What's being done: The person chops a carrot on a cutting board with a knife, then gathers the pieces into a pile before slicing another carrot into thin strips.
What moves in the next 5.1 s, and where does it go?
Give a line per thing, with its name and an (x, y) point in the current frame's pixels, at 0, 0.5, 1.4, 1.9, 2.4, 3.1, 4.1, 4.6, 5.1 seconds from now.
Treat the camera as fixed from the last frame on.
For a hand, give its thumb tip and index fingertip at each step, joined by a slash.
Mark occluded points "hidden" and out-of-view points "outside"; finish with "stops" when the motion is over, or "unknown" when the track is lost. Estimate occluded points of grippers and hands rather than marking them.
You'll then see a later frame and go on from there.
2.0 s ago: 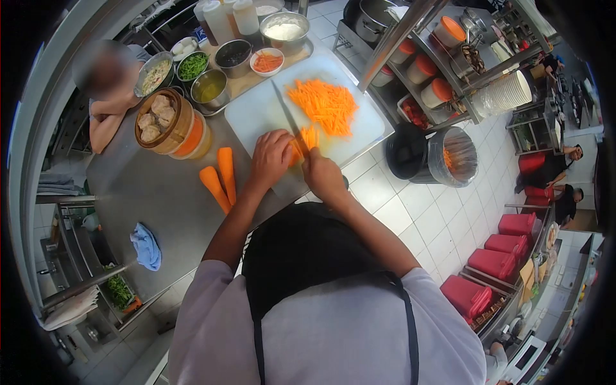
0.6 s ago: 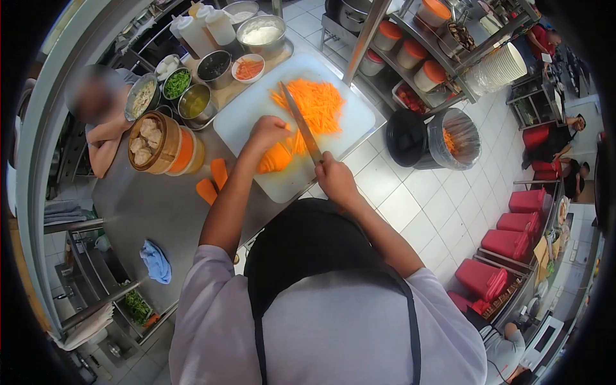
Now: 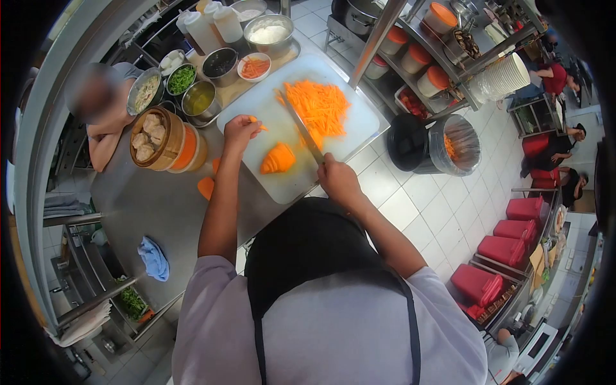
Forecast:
kitchen knife: (302, 129) (307, 131) (295, 124) (287, 115) (285, 116) (289, 123) (284, 138) stops
small carrot piece: (258, 123) (282, 127) (294, 135) hidden hidden (292, 138) hidden hidden hidden
left hand: (260, 123)/(255, 120) (285, 128)/(279, 122) (290, 133)/(290, 132) (289, 135)/(290, 133) (288, 135)/(289, 134) (288, 135)/(287, 137) (290, 162)/(286, 152) (276, 157)/(279, 148) (280, 159)/(285, 150)
right hand: (320, 167)/(327, 166) (322, 164)/(328, 166) (315, 159)/(319, 158) (308, 149)/(312, 146) (304, 149)/(308, 146) (306, 156)/(311, 153) (305, 172)/(311, 171) stops

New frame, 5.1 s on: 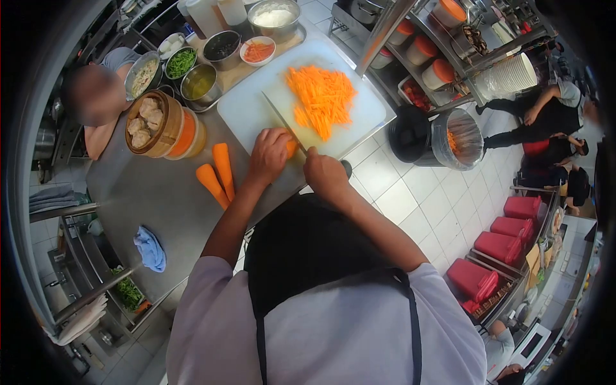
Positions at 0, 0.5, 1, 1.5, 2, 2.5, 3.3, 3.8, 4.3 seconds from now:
kitchen knife: (286, 125) (283, 124) (280, 119) (284, 126) (279, 120) (279, 121) (283, 128) (283, 129) (275, 118)
left hand: (283, 146)/(289, 137) (286, 148)/(288, 138) (285, 147)/(289, 137) (285, 146)/(288, 137) (284, 145)/(288, 137) (272, 150)/(275, 141) (278, 149)/(281, 145) stops
right hand: (311, 164)/(315, 162) (307, 165)/(310, 162) (302, 157)/(306, 153) (307, 160)/(310, 159) (301, 161)/(304, 159) (301, 156)/(305, 155) (305, 167)/(310, 164) (304, 163)/(308, 162) (296, 158)/(301, 155)

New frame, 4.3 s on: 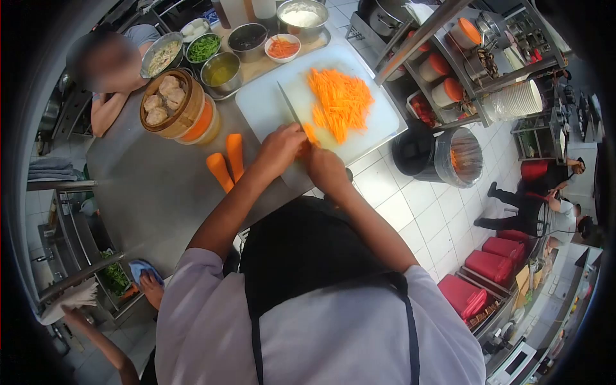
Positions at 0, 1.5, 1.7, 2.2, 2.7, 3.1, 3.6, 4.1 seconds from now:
stack of carrot slices: (302, 149) (299, 149) (300, 150) (300, 148) (298, 149) (297, 150) (296, 149) (289, 148)
left hand: (299, 147)/(302, 143) (296, 147)/(297, 145) (294, 150)/(297, 146) (295, 147)/(294, 145) (294, 149)/(294, 145) (294, 148)/(293, 147) (295, 149)/(295, 145) (282, 159)/(282, 147)

